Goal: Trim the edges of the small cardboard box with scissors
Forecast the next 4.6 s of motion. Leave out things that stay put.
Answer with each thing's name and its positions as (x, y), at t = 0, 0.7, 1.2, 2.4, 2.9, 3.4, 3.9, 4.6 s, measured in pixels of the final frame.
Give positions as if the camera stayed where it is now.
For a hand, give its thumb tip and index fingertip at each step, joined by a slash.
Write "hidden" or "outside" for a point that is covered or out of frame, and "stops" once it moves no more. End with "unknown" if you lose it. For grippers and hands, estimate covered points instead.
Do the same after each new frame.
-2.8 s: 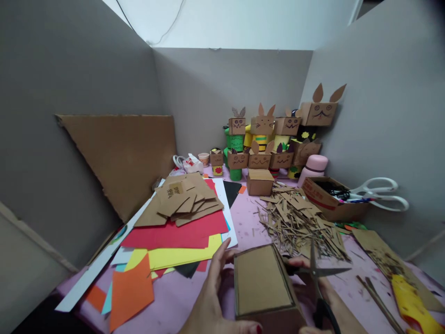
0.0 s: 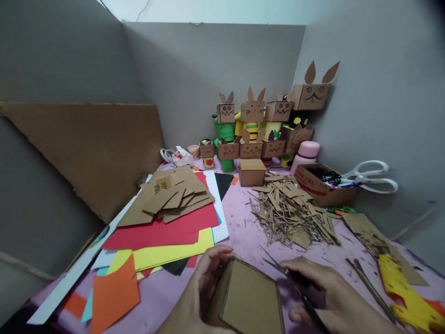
small plain cardboard box: (248, 301) (243, 301) (242, 298) (239, 296) (239, 297) (243, 299) (240, 299) (239, 296)
black-handled scissors: (295, 283) (287, 283) (282, 282) (282, 283) (283, 279) (281, 279) (281, 285) (279, 288)
left hand: outside/(231, 255) (237, 333)/(228, 251) (239, 331)/(228, 253) (237, 322)/(224, 251) (238, 320)/(226, 251) (244, 331)/(228, 255) outside/(227, 255) (240, 332)/(224, 252)
right hand: (290, 312)/(279, 279) (308, 309)/(280, 276) (303, 299)/(280, 278) (288, 297)/(270, 279) (303, 289)/(278, 273) (306, 290)/(281, 275) (305, 294)/(279, 280) (295, 308)/(270, 290)

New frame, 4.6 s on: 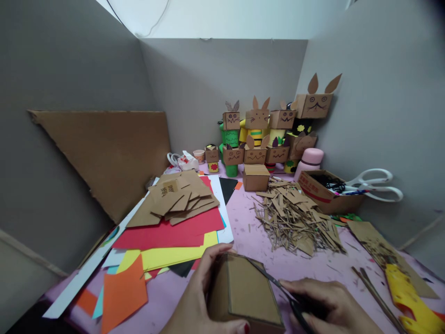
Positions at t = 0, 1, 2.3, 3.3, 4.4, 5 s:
small plain cardboard box: (245, 296) (244, 298) (247, 295) (221, 271) (256, 322) (256, 322)
black-handled scissors: (284, 291) (291, 290) (311, 272) (285, 279) (277, 289) (280, 278)
left hand: (247, 329)/(230, 253) outside/(225, 255) (238, 333)/(226, 252) (210, 266)/(192, 235) (236, 275)/(237, 277) (228, 270)/(223, 288)
right hand: (301, 312)/(275, 293) (310, 304)/(285, 293) (300, 271)/(293, 255) (308, 300)/(279, 274) (303, 292)/(281, 280) (311, 288)/(285, 274)

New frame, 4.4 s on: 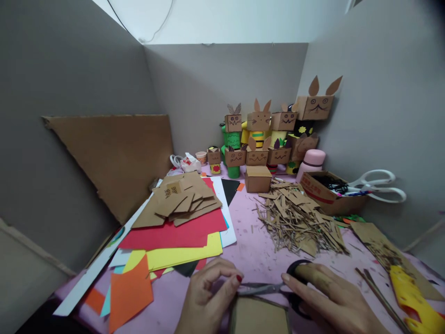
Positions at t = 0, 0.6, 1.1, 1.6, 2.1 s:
black-handled scissors: (280, 289) (283, 277) (282, 280) (286, 269) (286, 270)
left hand: (239, 275)/(240, 276) (231, 270)/(227, 287) (233, 269)/(233, 287) outside/(261, 277) (245, 295)/(251, 277)
right hand: (306, 292)/(284, 280) (313, 288)/(288, 274) (316, 290)/(288, 278) (302, 280)/(281, 262) outside/(279, 277)

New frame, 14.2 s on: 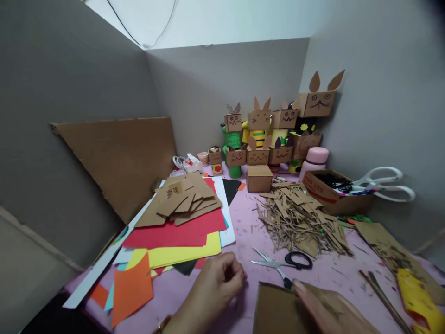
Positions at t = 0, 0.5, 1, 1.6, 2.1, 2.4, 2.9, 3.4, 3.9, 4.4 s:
small plain cardboard box: hidden hidden hidden (293, 291) (311, 256) (318, 245) (315, 247) (305, 256) (295, 256) (291, 260)
left hand: (241, 275)/(238, 282) (248, 269)/(253, 276) (242, 276)/(251, 279) (251, 273)/(247, 293) (177, 225)/(177, 222) (131, 204)/(120, 196) (282, 259)/(274, 257) (266, 252)/(269, 265) (256, 254)/(258, 263) (242, 257)/(253, 269)

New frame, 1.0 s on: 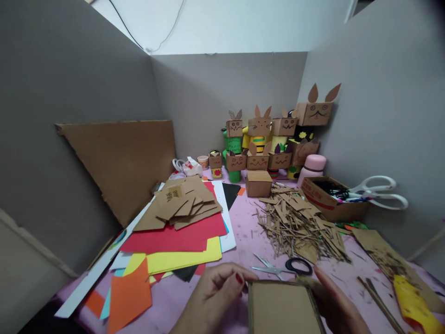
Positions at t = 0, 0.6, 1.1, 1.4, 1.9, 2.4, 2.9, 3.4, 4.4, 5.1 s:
small plain cardboard box: hidden (296, 297) (313, 262) (319, 251) (316, 253) (307, 263) (297, 262) (294, 266) (301, 265) (301, 290)
left hand: (246, 282)/(254, 285) (254, 279)/(250, 300) (179, 229)/(178, 226) (135, 207)/(124, 199) (285, 265)/(277, 263) (269, 258)/(271, 271) (258, 259)/(260, 269) (244, 263)/(255, 275) (254, 249)/(256, 252) (243, 235)/(247, 240)

